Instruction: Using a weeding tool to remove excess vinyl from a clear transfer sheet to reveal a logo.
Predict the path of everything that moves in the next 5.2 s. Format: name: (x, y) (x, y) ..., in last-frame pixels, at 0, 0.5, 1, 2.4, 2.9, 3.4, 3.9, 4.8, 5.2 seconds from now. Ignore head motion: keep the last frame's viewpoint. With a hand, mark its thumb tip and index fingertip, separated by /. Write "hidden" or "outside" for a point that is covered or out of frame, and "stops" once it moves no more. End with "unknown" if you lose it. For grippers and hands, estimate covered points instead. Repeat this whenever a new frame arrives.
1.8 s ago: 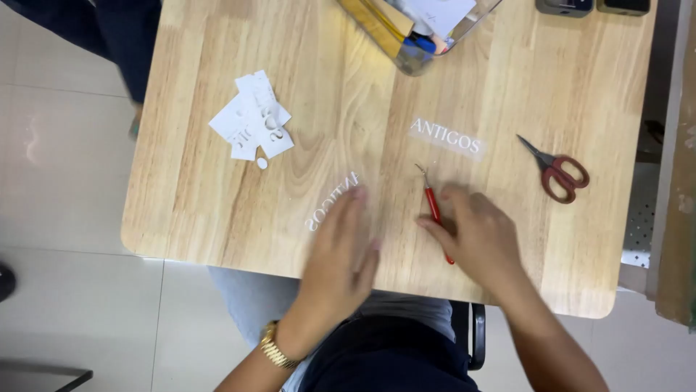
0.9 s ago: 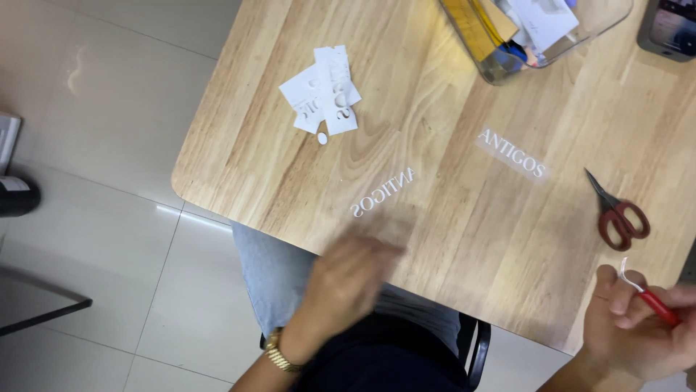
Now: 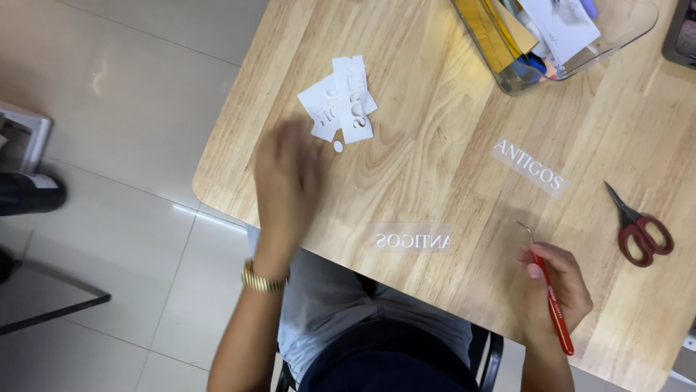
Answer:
red-handled weeding tool: (550, 294) (547, 289) (549, 290) (580, 237) (573, 139) (414, 165) (529, 307) (560, 357) (553, 348)
clear transfer sheet with two-line logo: (332, 101) (337, 106) (337, 110) (389, 146) (348, 158) (297, 174) (397, 236) (447, 265) (445, 262)
wide white vinyl piece with letter cutouts: (332, 101) (337, 106) (337, 110) (389, 146) (348, 158) (297, 174) (397, 236) (447, 265) (445, 259)
narrow white vinyl strip with letter cutouts: (353, 99) (353, 99) (362, 119) (439, 88) (501, 107) (360, 131) (369, 129) stops
left hand: (316, 153)/(313, 126) (322, 114)/(318, 99) (320, 115)/(314, 112) (355, 179)/(345, 147) (297, 202)/(291, 176) (247, 225)/(232, 199) (334, 293)/(298, 260) (409, 368)/(368, 287) (423, 347)/(381, 276)
right hand: (534, 262)/(536, 251) (528, 257)/(530, 247) (528, 257)/(528, 247) (505, 221)/(557, 212) (500, 92)/(545, 119) (364, 163)/(390, 160) (446, 273)/(510, 303) (482, 319)/(541, 358) (473, 310)/(534, 347)

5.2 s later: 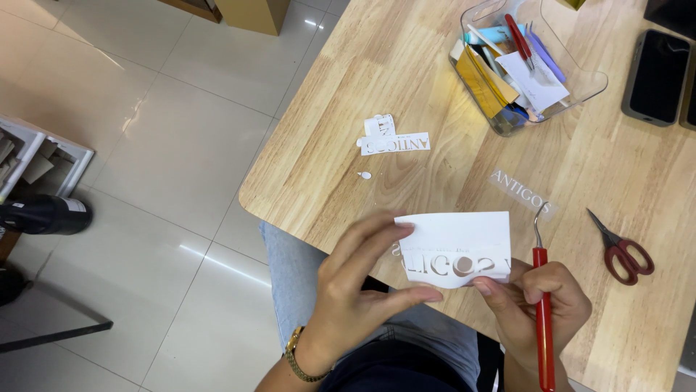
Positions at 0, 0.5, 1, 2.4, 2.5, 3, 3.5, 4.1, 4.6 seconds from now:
red-handled weeding tool: (543, 305) (539, 310) (535, 305) (508, 320) (507, 322) (513, 298) (514, 297) (520, 297) (526, 296)
clear transfer sheet with two-line logo: (455, 249) (448, 284) (442, 283) (459, 282) (457, 283) (440, 278) (424, 272) (432, 272) (439, 270)
wide white vinyl piece with letter cutouts: (455, 247) (442, 249) (433, 253) (425, 278) (427, 279) (424, 266) (414, 256) (417, 249) (392, 249)
left hand: (440, 293)/(410, 232) (435, 275)/(431, 262) (413, 251)/(417, 257) (463, 299)/(431, 246) (451, 276)/(435, 256) (437, 257)/(442, 257) (429, 245)/(428, 246) (414, 237)/(411, 240) (383, 225)/(380, 232)
right hand: (478, 280)/(528, 306) (469, 296)/(529, 313) (472, 289)/(522, 310) (453, 301)/(496, 321) (456, 295)/(492, 321) (458, 273)/(499, 301) (461, 274)/(503, 297) (470, 270)/(508, 293) (479, 267)/(515, 297)

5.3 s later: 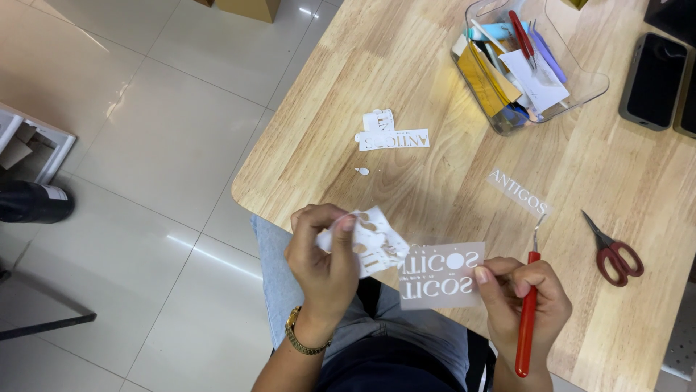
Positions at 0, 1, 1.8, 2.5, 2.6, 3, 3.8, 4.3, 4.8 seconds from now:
red-handled weeding tool: (529, 301) (577, 303) (554, 306) (569, 312) (549, 298) (485, 255) (457, 264) (445, 266) (449, 267)
clear transfer sheet with two-line logo: (442, 275) (491, 271) (471, 259) (424, 220) (411, 209) (417, 209) (417, 199) stops
wide white vinyl piece with letter cutouts: (370, 242) (366, 106) (376, 136) stops
left hand: (346, 216)/(345, 221) (368, 124)/(379, 108) (450, 255)/(449, 252) (412, 196)/(423, 184) (408, 188)/(414, 166) (417, 229)/(420, 197) (426, 217)/(424, 188) stops
right hand: (483, 270)/(518, 299) (532, 267)/(563, 297) (511, 267)/(540, 300) (593, 304)/(539, 266) (534, 264)/(507, 257) (453, 240)/(461, 228) (439, 240)/(441, 235) (435, 242)/(438, 242) (442, 245)/(438, 238)

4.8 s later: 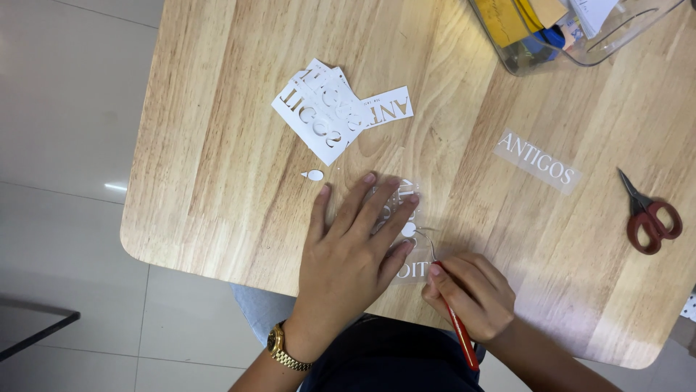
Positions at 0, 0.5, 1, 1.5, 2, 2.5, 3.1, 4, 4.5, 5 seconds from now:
red-handled weeding tool: (451, 307) (443, 304) (443, 298) (444, 302) (456, 306) (454, 291) (478, 254) (481, 259) (492, 253) (481, 261)
left hand: (410, 237)/(412, 199) (418, 233)/(413, 197) (418, 229)/(413, 193) (419, 230)/(415, 193) (424, 234)/(414, 195) (413, 247)/(413, 209) (414, 251)/(414, 205) (415, 240)/(412, 192) (420, 248)/(412, 194) (419, 245)/(413, 192)
right hand: (438, 268)/(433, 264) (429, 264)/(427, 269) (429, 262)/(429, 259) (429, 263)/(433, 265) (432, 262)/(437, 266) (423, 261)/(426, 260) (438, 227)/(440, 243) (430, 231)/(442, 249) (445, 218)/(438, 248) (436, 230)/(436, 247)

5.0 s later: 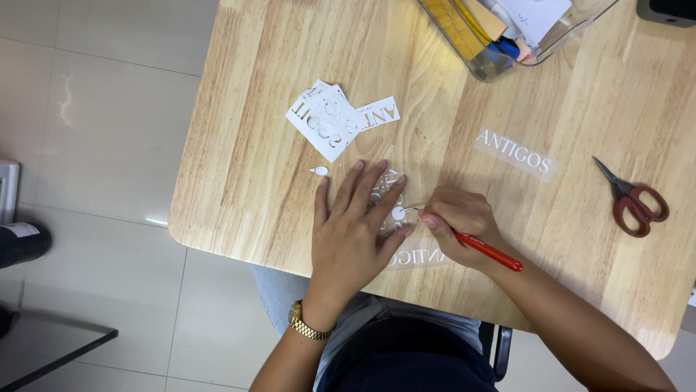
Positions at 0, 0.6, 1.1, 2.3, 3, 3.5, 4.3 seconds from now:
red-handled weeding tool: (469, 240) (472, 240) (473, 240) (465, 250) (463, 253) (461, 246) (459, 237)
left hand: (412, 229)/(404, 182) (411, 227)/(403, 181) (412, 226)/(403, 180) (410, 223)/(401, 179) (400, 221)/(405, 184) (395, 222)/(406, 183) (392, 224)/(410, 185)
right hand: (424, 211)/(429, 231) (427, 212)/(427, 230) (425, 215)/(426, 232) (417, 227)/(423, 235) (424, 225)/(425, 222) (429, 240)/(420, 239) (424, 237)/(414, 235)

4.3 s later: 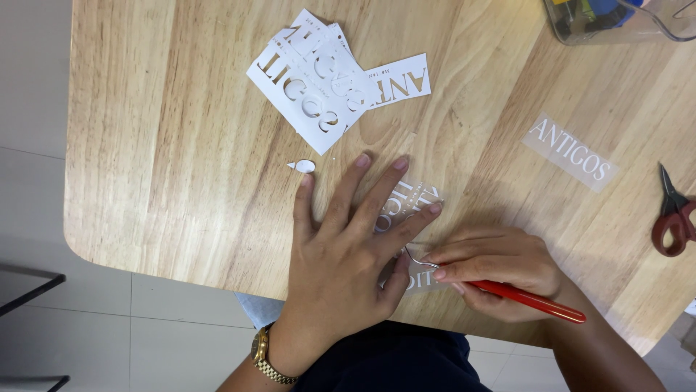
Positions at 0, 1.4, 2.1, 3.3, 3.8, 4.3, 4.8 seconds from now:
red-handled weeding tool: (500, 290) (503, 290) (508, 289) (514, 286) (509, 256) (491, 308) (473, 337)
left hand: (406, 255)/(439, 206) (410, 257)/(441, 205) (411, 256)/(443, 205) (430, 273)/(452, 229) (428, 267)/(444, 221) (429, 268)/(437, 217) (427, 266)/(435, 214)
right hand: (448, 277)/(435, 274) (452, 262)/(437, 277) (455, 257)/(444, 278) (456, 274)/(447, 259) (457, 248)/(463, 241) (448, 280)/(447, 276) (433, 296)/(434, 297)

